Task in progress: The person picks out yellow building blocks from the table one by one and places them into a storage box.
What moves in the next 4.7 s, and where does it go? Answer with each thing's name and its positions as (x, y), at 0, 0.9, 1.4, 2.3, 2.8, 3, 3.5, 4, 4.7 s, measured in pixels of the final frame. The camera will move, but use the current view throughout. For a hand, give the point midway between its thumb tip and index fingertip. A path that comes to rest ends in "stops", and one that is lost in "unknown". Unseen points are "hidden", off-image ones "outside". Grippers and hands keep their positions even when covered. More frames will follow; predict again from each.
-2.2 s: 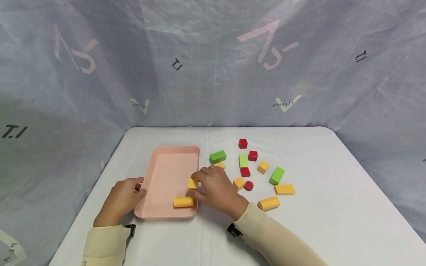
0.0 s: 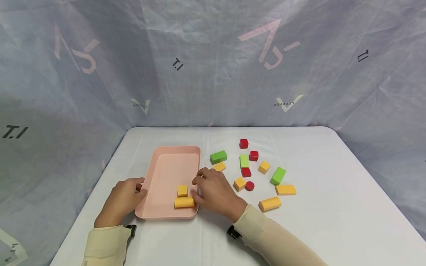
right hand: (194, 189) (196, 186) (203, 178) (218, 166) (231, 158) (236, 155) (247, 154) (253, 154) (256, 158)

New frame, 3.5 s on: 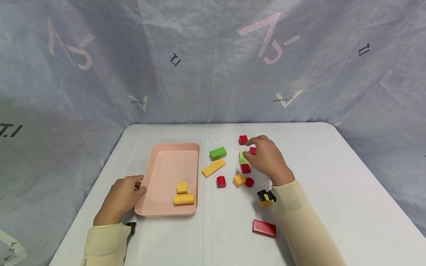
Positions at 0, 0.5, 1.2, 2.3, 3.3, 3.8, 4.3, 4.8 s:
right hand: (246, 151) (253, 151) (256, 155) (257, 159) (260, 158) (259, 159) (256, 162) (255, 161)

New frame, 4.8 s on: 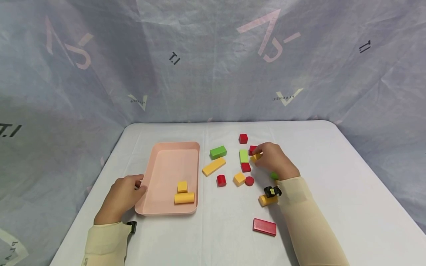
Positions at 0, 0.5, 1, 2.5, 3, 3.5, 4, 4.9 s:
small yellow cube block: (256, 157) (256, 155) (255, 152) (243, 152) (238, 154) (235, 155) (228, 158) (222, 162)
right hand: (255, 160) (254, 158) (252, 154) (241, 154) (237, 156) (233, 156) (226, 161) (219, 165)

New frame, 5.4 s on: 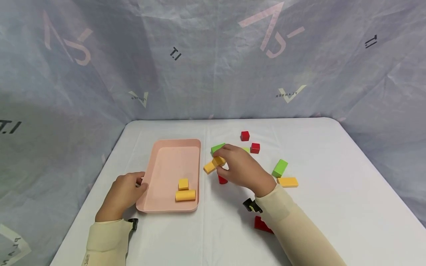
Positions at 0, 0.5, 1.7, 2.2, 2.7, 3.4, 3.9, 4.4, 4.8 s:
small yellow cube block: (218, 161) (214, 163) (206, 167) (201, 170) (198, 174) (194, 178) (192, 181) (192, 184) (192, 185)
right hand: (215, 164) (212, 165) (203, 171) (199, 173) (197, 177) (193, 182) (193, 183) stops

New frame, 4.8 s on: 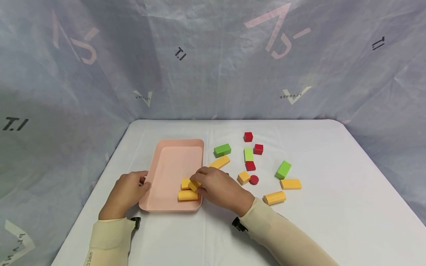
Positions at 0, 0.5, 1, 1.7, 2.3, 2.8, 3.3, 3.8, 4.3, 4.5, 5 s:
yellow cylinder block: (188, 195) (187, 196) (185, 203) stops
right hand: (195, 188) (195, 188) (194, 190) (197, 189) (199, 186) (201, 181) (203, 178) (206, 174) (208, 171) stops

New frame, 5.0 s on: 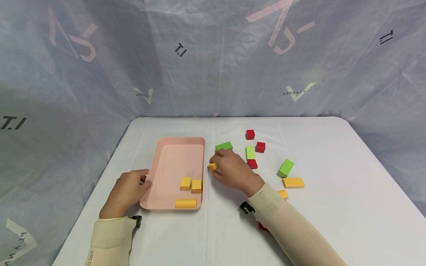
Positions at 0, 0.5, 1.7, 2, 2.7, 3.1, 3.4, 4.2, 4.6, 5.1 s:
right hand: (212, 168) (213, 169) (215, 170) (215, 170) (216, 169) (217, 168) (217, 169) (220, 168) (221, 169) (223, 170)

